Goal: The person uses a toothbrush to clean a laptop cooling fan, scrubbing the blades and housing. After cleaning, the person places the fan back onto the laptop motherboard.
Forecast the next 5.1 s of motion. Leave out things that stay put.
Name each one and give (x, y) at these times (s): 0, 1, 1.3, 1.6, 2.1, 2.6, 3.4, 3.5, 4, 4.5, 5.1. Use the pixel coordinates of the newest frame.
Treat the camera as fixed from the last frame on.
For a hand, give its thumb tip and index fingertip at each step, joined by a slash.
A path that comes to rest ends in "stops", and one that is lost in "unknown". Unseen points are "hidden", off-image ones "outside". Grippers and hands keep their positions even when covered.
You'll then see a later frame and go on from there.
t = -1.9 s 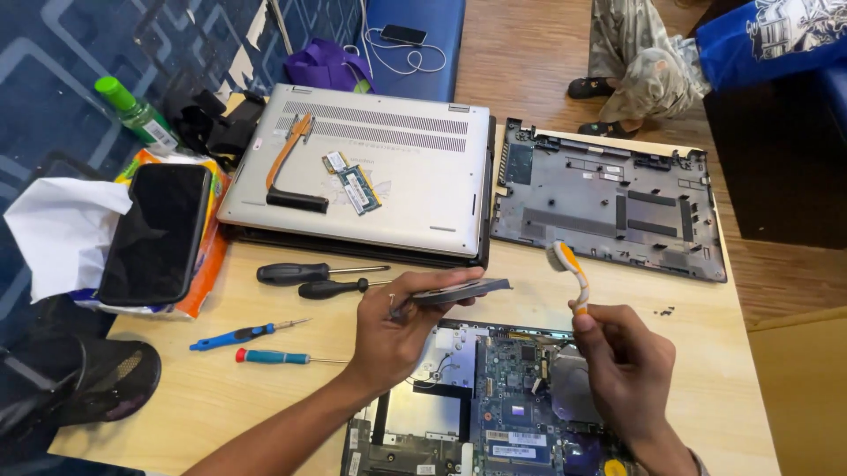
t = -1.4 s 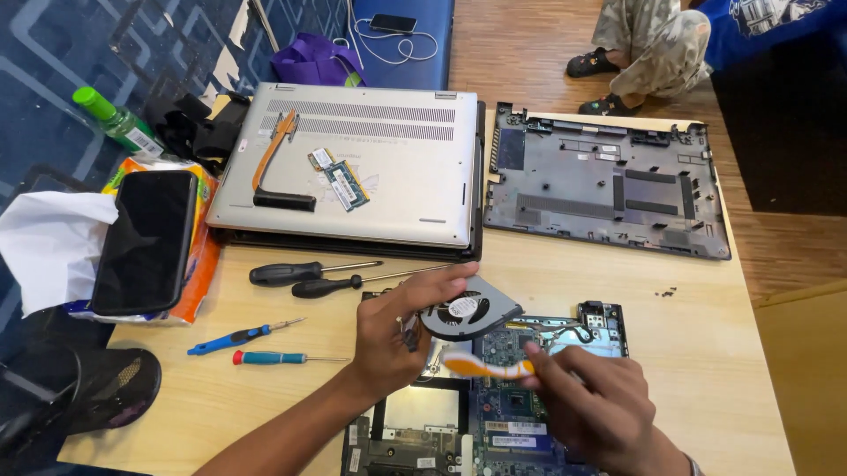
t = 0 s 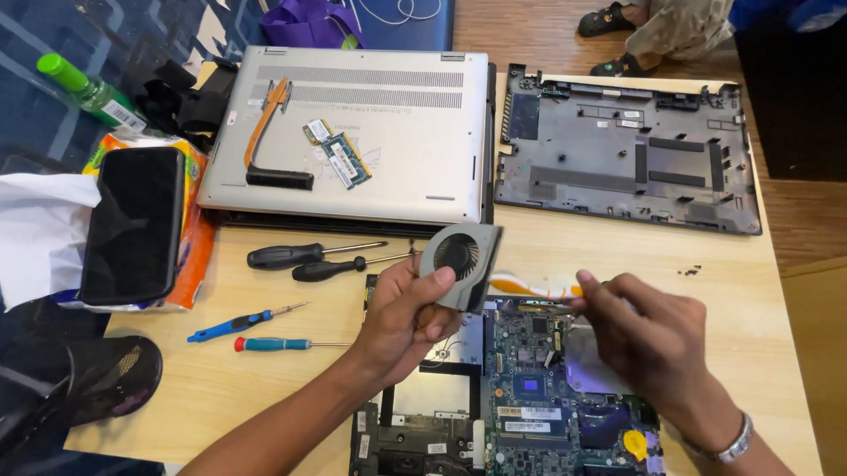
gray laptop cooling fan: (459, 263) (464, 277) (451, 269) (438, 257) (443, 257) (460, 260) (484, 277) (483, 281) (473, 270) (465, 267) (450, 295)
orange and white toothbrush: (562, 292) (560, 318) (622, 258) (565, 307) (577, 285) (540, 318) (525, 307) (548, 288) (545, 280) (544, 287) (523, 293)
left hand: (452, 276)/(453, 289) (454, 286)/(460, 295) (445, 283)/(457, 294) (434, 275)/(451, 269) (448, 277)/(431, 308) (470, 286)/(464, 287) (484, 309)/(475, 310) (483, 306)/(479, 305) (472, 290)/(476, 290) (460, 283)/(472, 278) (443, 297)/(470, 317)
right hand: (573, 301)/(581, 277) (567, 325)/(566, 310) (628, 277)/(627, 265) (576, 323)/(575, 299) (589, 301)/(597, 279) (554, 335)/(556, 309) (547, 321)/(543, 301) (560, 309)/(562, 287) (560, 303)/(563, 283) (557, 311)/(562, 287) (552, 305)/(541, 294)

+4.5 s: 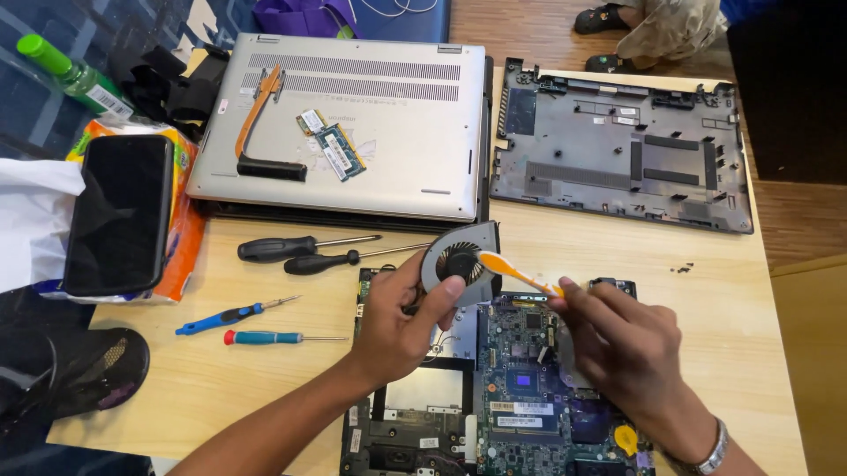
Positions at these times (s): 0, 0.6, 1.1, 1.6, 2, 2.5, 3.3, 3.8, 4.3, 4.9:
gray laptop cooling fan: (462, 266) (446, 294) (435, 315) (463, 311) (446, 301) (425, 298) (562, 308) (516, 289) (431, 293) (426, 278)
orange and white toothbrush: (541, 287) (521, 293) (586, 235) (612, 242) (611, 246) (594, 255) (721, 334) (721, 334) (528, 270) (608, 261)
left hand: (457, 282)/(469, 277) (440, 296)/(466, 317) (433, 340)/(449, 291) (455, 335)/(486, 275) (450, 334)/(469, 265) (431, 329)/(438, 262) (536, 324)/(592, 268) (508, 319)/(490, 214) (439, 323)/(434, 263) (430, 305)/(422, 241)
right hand: (553, 311)/(559, 287) (548, 305)/(538, 294) (602, 260)/(610, 272) (611, 259)/(616, 265) (605, 252)/(614, 253) (582, 262)/(579, 241) (709, 216)/(697, 206) (648, 240)/(638, 229) (559, 272)/(552, 246) (635, 276)/(648, 260)

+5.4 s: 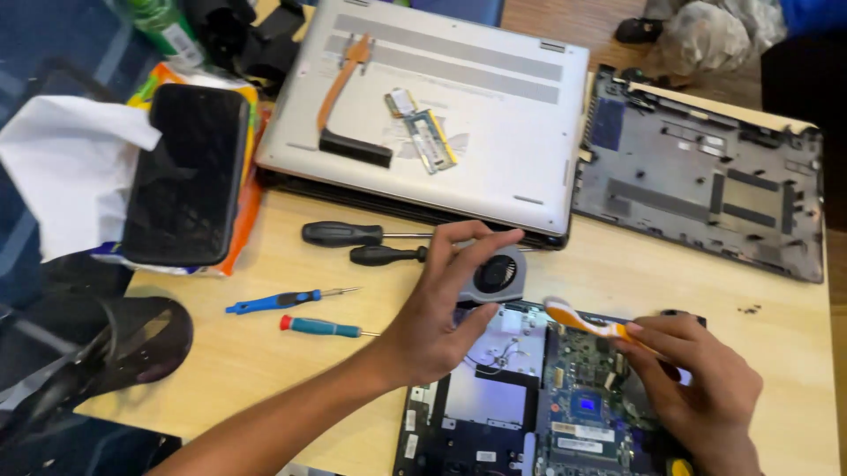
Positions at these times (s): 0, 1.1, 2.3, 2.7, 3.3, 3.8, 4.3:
gray laptop cooling fan: (492, 274) (510, 301) (508, 294) (514, 299) (520, 311) (512, 299) (518, 312)
orange and white toothbrush: (609, 331) (571, 333) (602, 330) (589, 341) (598, 334) (581, 348) (581, 345)
left hand: (493, 304)/(514, 238) (496, 327)/(529, 269) (498, 325)/(522, 258) (502, 324)/(527, 262) (505, 335)/(536, 274) (504, 322)/(526, 263) (506, 334)/(536, 279)
right hand: (617, 348)/(634, 335) (589, 361)/(582, 332) (618, 356)/(609, 328) (606, 367)/(592, 338) (608, 365)/(600, 334) (597, 369)/(587, 340) (602, 367)/(587, 343)

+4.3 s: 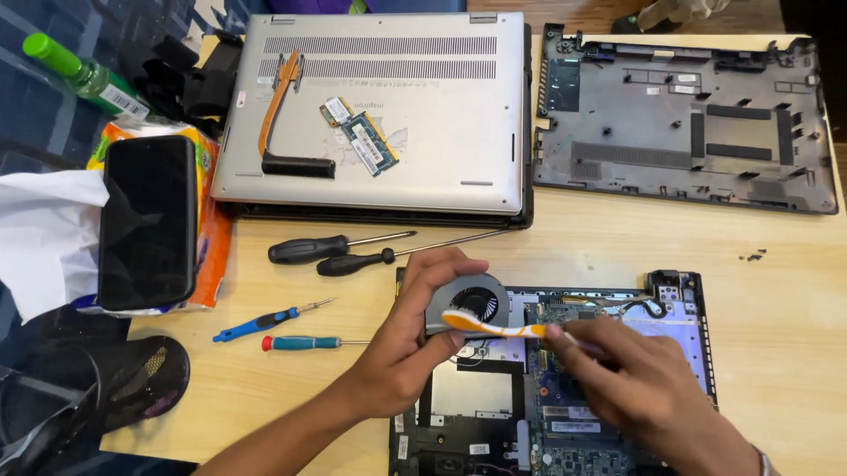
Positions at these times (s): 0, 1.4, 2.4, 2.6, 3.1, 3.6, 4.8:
gray laptop cooling fan: (468, 305) (467, 303) (466, 301) (466, 303) (455, 295) stops
left hand: (461, 329)/(481, 269) (458, 326)/(480, 269) (459, 326)/(479, 268) (460, 325)/(478, 269) (450, 319)/(462, 257) (445, 326)/(464, 261) (451, 324)/(468, 267)
right hand: (581, 346)/(553, 325) (572, 363)/(546, 334) (583, 353)/(553, 326) (586, 361)/(550, 334) (577, 364)/(555, 329) (592, 347)/(569, 317) (589, 344)/(559, 323)

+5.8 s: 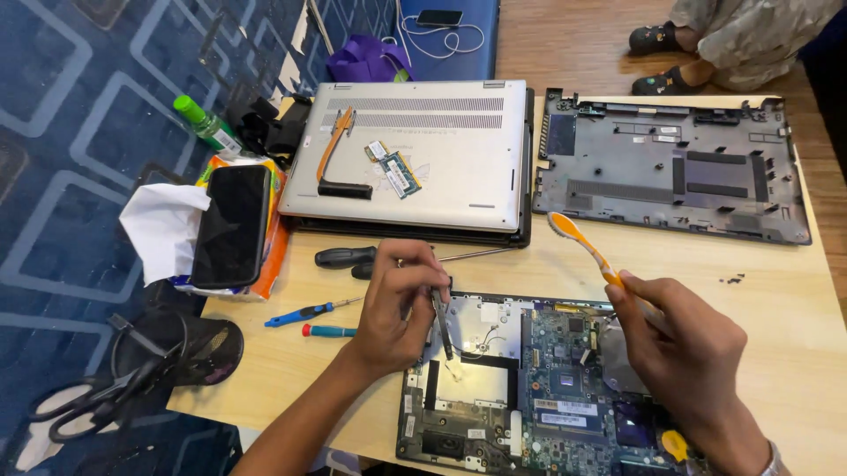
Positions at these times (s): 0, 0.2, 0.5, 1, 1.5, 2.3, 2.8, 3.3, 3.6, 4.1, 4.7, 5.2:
gray laptop cooling fan: (442, 321) (494, 331) (532, 324) (551, 333) (518, 303) (501, 305) (507, 306) (474, 246) (517, 270) (502, 269) (481, 256) (471, 280)
orange and white toothbrush: (603, 264) (598, 280) (599, 290) (634, 323) (583, 312) (594, 312) (599, 303) (606, 284) (568, 298) (554, 306) (619, 274) (587, 328)
left hand: (425, 286)/(442, 282) (462, 293)/(496, 300) (501, 315)/(523, 315) (544, 335)/(549, 321) (491, 297)/(509, 292) (481, 303)/(481, 320) (490, 304)/(486, 314) (473, 276)/(455, 268) (514, 311)/(499, 298) (502, 299)/(492, 289) (478, 287)/(490, 252) (473, 307)/(471, 264)
right hand: (616, 293)/(623, 285) (606, 308)/(617, 292) (564, 364)/(558, 295) (578, 355)/(577, 319) (609, 342)/(595, 323) (612, 329)/(615, 326) (612, 322)/(619, 327) (620, 316)/(618, 299) (591, 323)/(589, 311) (594, 327)/(579, 316) (631, 301)/(635, 292) (600, 349)/(608, 339)

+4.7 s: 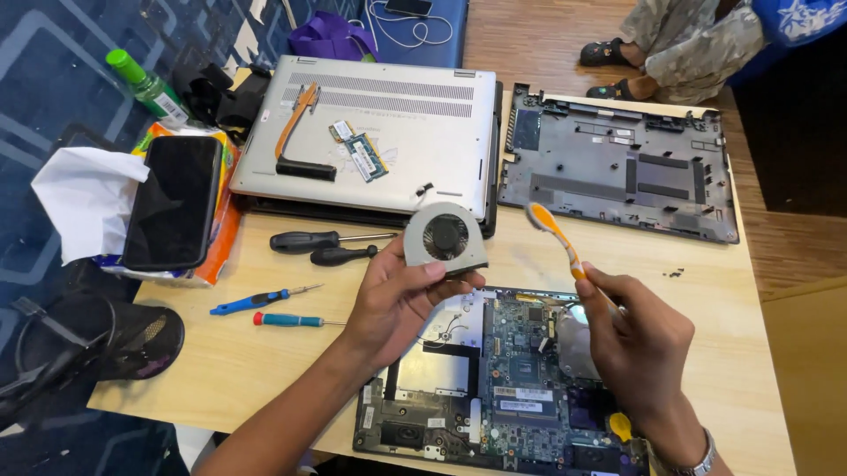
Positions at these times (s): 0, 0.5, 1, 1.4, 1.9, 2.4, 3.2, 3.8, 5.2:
gray laptop cooling fan: (445, 239) (434, 262) (432, 265) (433, 267) (453, 282) (462, 280) (460, 265) (478, 282) (465, 274)
orange and white toothbrush: (574, 260) (544, 311) (537, 318) (540, 319) (543, 311) (547, 307) (516, 296) (531, 301) (540, 307)
left hand: (441, 270)/(453, 236) (436, 289)/(434, 247) (444, 292)/(435, 256) (443, 294)/(435, 261) (466, 307)/(452, 272) (468, 305)/(460, 265) (451, 285)/(463, 251) (470, 298)/(483, 248) (459, 286)/(466, 240)
right hand: (584, 286)/(588, 277) (555, 331)/(563, 321) (556, 335)/(560, 318) (557, 334)/(562, 316) (562, 325)/(567, 318) (565, 322)/(569, 316) (549, 303)/(543, 281) (567, 307)/(554, 286) (554, 321)/(561, 319)

